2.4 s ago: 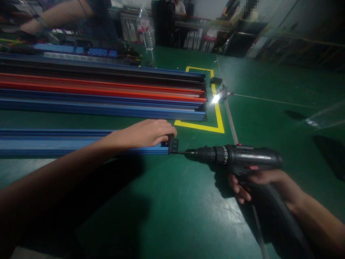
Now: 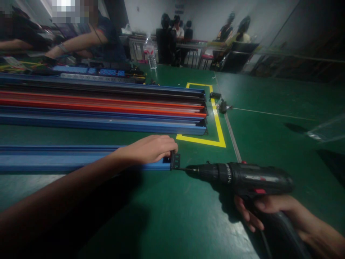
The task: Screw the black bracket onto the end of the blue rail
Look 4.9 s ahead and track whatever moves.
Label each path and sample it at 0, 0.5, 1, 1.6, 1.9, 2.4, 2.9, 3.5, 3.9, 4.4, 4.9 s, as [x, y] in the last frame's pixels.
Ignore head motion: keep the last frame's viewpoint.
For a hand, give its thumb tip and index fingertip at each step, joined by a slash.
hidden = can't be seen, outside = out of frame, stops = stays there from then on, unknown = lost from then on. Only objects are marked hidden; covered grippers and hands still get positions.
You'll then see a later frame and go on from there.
black cordless drill: [255, 185] [255, 185] [258, 187] [265, 190] [267, 191] [307, 174] [306, 183] [305, 180] [296, 180] [295, 182] [282, 186]
small black screw: hidden hidden [208, 162] [208, 162] [208, 162] [208, 162] [208, 162] [216, 167] [221, 170] [200, 153] [180, 137]
left hand: [169, 152]/[174, 155] [169, 152]/[173, 155] [169, 152]/[173, 155] [169, 159]/[172, 162] [167, 163]/[172, 165] [167, 163]/[178, 164] [203, 167]/[202, 162] [219, 170]/[222, 162] [222, 169]/[222, 170] [220, 181]/[221, 180] [179, 142]/[181, 147]
right hand: [262, 206]/[243, 205] [259, 205]/[244, 206] [261, 210]/[242, 208] [275, 218]/[248, 216] [277, 220]/[249, 216] [315, 185]/[293, 174] [313, 194]/[284, 180] [308, 194]/[279, 181] [300, 190]/[274, 180] [297, 190]/[273, 179] [292, 200]/[266, 194]

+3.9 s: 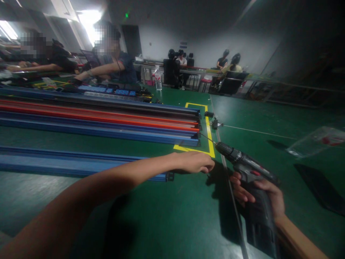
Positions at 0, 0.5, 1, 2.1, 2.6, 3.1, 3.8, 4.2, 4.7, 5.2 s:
black cordless drill: [252, 176] [252, 178] [245, 181] [234, 186] [235, 186] [236, 188] [237, 188] [236, 187] [235, 187] [234, 185]
small black screw: [208, 174] [192, 160] [176, 146] hidden hidden hidden hidden hidden hidden hidden
left hand: [208, 173]/[209, 173] [206, 182]/[207, 181] [175, 149]/[176, 153] [163, 157]/[167, 165] stops
right hand: [255, 183]/[240, 177] [253, 183]/[239, 177] [251, 192]/[234, 187] [242, 204]/[227, 207] [242, 205]/[227, 210] [244, 206]/[228, 209] [244, 207]/[230, 212] [243, 206]/[228, 209] [244, 207]/[228, 209] [242, 204]/[228, 208]

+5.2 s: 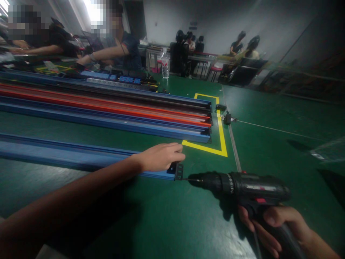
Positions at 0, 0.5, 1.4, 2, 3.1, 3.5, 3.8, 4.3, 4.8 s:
left hand: [171, 155]/[175, 163] [172, 156]/[177, 163] [174, 156]/[177, 163] [179, 152]/[187, 154] [185, 167]/[180, 164] [184, 165]/[181, 164] [184, 166]/[180, 164] stops
right hand: [265, 217]/[248, 220] [261, 219]/[245, 222] [260, 218]/[244, 218] [264, 210]/[246, 210] [265, 211]/[246, 208] [268, 214]/[248, 209] [264, 211]/[245, 206] stops

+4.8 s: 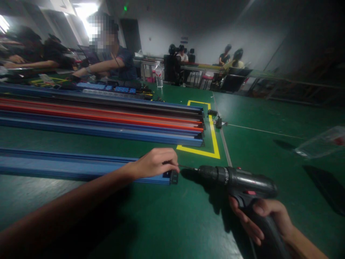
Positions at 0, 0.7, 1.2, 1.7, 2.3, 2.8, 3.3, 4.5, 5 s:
left hand: [177, 171]/[175, 169] [178, 169]/[176, 168] [179, 170]/[177, 169] [178, 171]/[177, 169] [178, 169]/[178, 166] stops

